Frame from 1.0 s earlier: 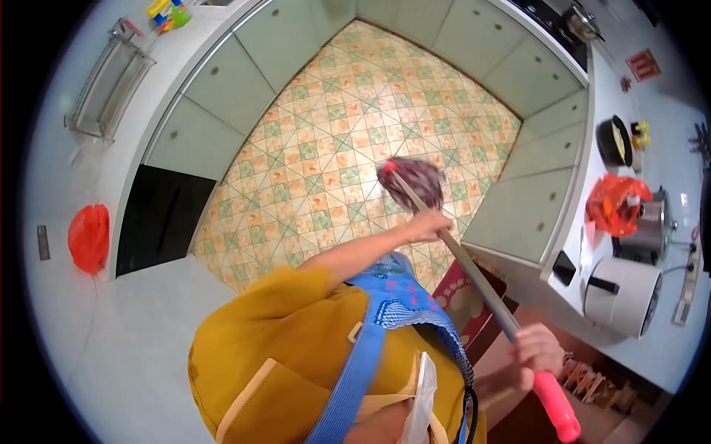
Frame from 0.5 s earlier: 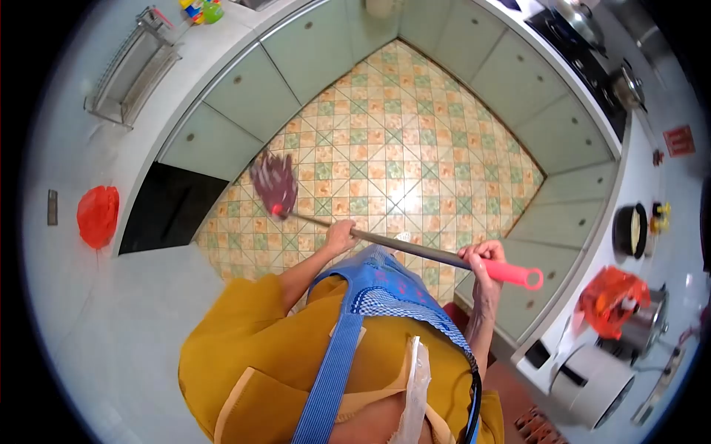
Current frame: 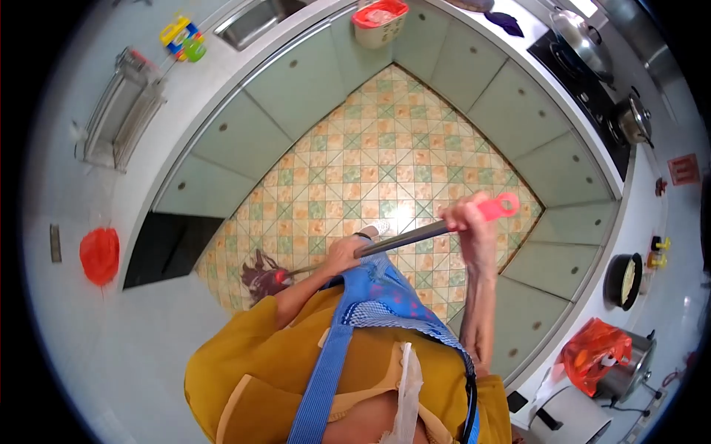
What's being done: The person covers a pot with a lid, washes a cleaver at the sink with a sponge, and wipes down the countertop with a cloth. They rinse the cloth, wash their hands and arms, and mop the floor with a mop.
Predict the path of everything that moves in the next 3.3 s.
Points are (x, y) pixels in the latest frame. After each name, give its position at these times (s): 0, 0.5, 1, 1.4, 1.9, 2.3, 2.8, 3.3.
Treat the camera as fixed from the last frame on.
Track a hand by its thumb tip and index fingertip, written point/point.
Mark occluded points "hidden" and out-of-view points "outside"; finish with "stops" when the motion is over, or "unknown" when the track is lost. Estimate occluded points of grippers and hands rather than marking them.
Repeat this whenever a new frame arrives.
string mop with metal pole and pink grip: (369, 250) (477, 180) (495, 262) (433, 272) (437, 415) outside outside outside
left hand: (360, 256)/(366, 244) (464, 191)/(475, 187) (479, 315)/(490, 313) (409, 267)/(417, 263) (417, 438)/outside outside (446, 356)/(447, 349) (433, 423)/(433, 415)
right hand: (468, 206)/(469, 214) (550, 260)/(543, 269) outside (482, 357)/(492, 354) outside unknown

